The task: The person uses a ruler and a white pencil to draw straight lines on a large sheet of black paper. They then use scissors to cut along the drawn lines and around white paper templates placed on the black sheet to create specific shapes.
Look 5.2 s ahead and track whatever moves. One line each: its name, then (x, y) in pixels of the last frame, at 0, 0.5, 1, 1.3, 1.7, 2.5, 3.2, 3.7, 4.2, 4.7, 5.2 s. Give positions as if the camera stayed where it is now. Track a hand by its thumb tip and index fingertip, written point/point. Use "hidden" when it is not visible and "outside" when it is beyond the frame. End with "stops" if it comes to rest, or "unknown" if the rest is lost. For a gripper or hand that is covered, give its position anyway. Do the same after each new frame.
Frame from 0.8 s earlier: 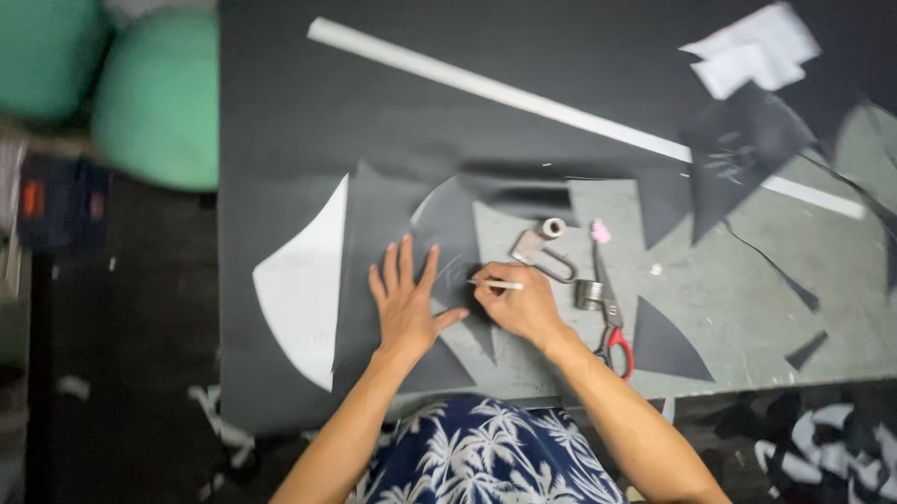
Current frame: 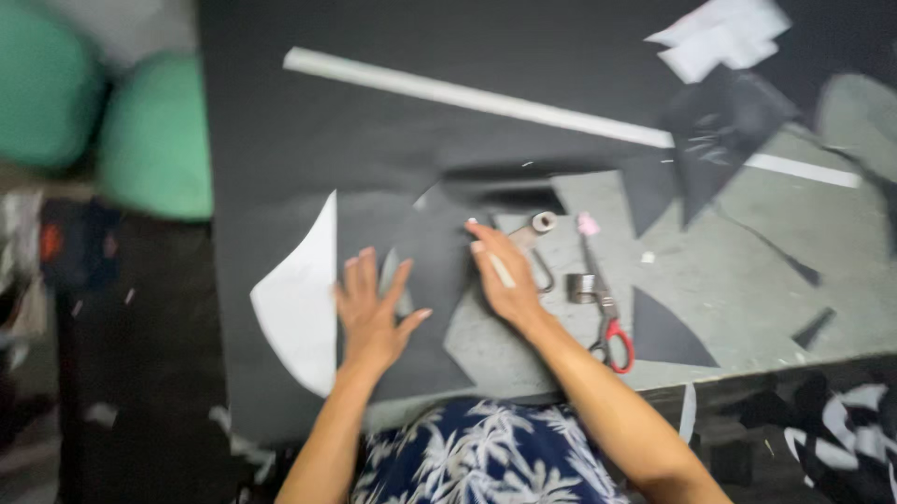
white pencil: (500, 269) (483, 322) (472, 311) (486, 301) (499, 241) (498, 226) (467, 293) (514, 289) (521, 298) (522, 296) (536, 295)
black curved cut-out piece with white backing: (460, 238) (475, 241) (475, 241) (475, 241) (468, 227) (451, 230) (464, 268) (456, 308) (467, 309) (474, 306) (486, 306)
black curved cut-out piece with white backing: (413, 291) (438, 301) (437, 286) (440, 282) (436, 283) (374, 253) (423, 261) (442, 260) (453, 276) (461, 279) (475, 280)
left hand: (428, 314)/(406, 264) (447, 337)/(422, 270) (449, 334)/(425, 267) (451, 334)/(426, 264) (442, 293)/(394, 259) (391, 279)/(356, 235) (412, 271)/(423, 259) (444, 293)/(442, 272) (460, 301)/(459, 283) (466, 299)/(464, 285) (476, 299)/(477, 286)
right hand: (477, 249)/(470, 228) (459, 321)/(452, 311) (462, 304)/(454, 297) (469, 302)/(462, 291) (484, 241)/(488, 220) (484, 240)/(488, 199) (444, 305)/(437, 281) (485, 299)/(487, 263) (494, 302)/(497, 274) (500, 301)/(497, 273) (512, 300)/(511, 276)

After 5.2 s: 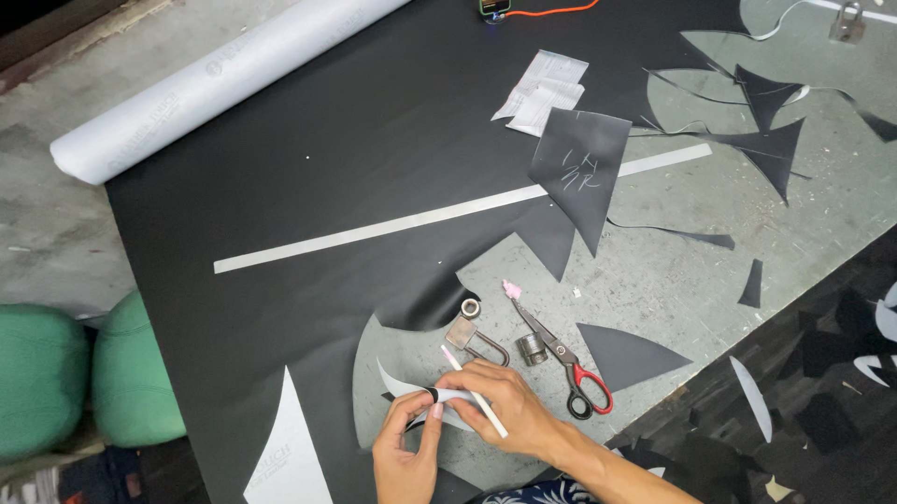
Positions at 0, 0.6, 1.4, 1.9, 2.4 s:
white pencil: (474, 391) hidden hidden (624, 293) (510, 277)
black curved cut-out piece with white backing: (451, 412) (579, 330) hidden hidden hidden
black curved cut-out piece with white backing: (422, 398) (575, 326) hidden hidden hidden
white curved paper template: (287, 462) (287, 462) (306, 465) (305, 478) (305, 478)
left hand: (437, 411)/(433, 398) (329, 395)/(324, 384) (329, 483)/(301, 455) outside outside
right hand: (456, 405)/(444, 385) (635, 338)/(633, 322) unknown

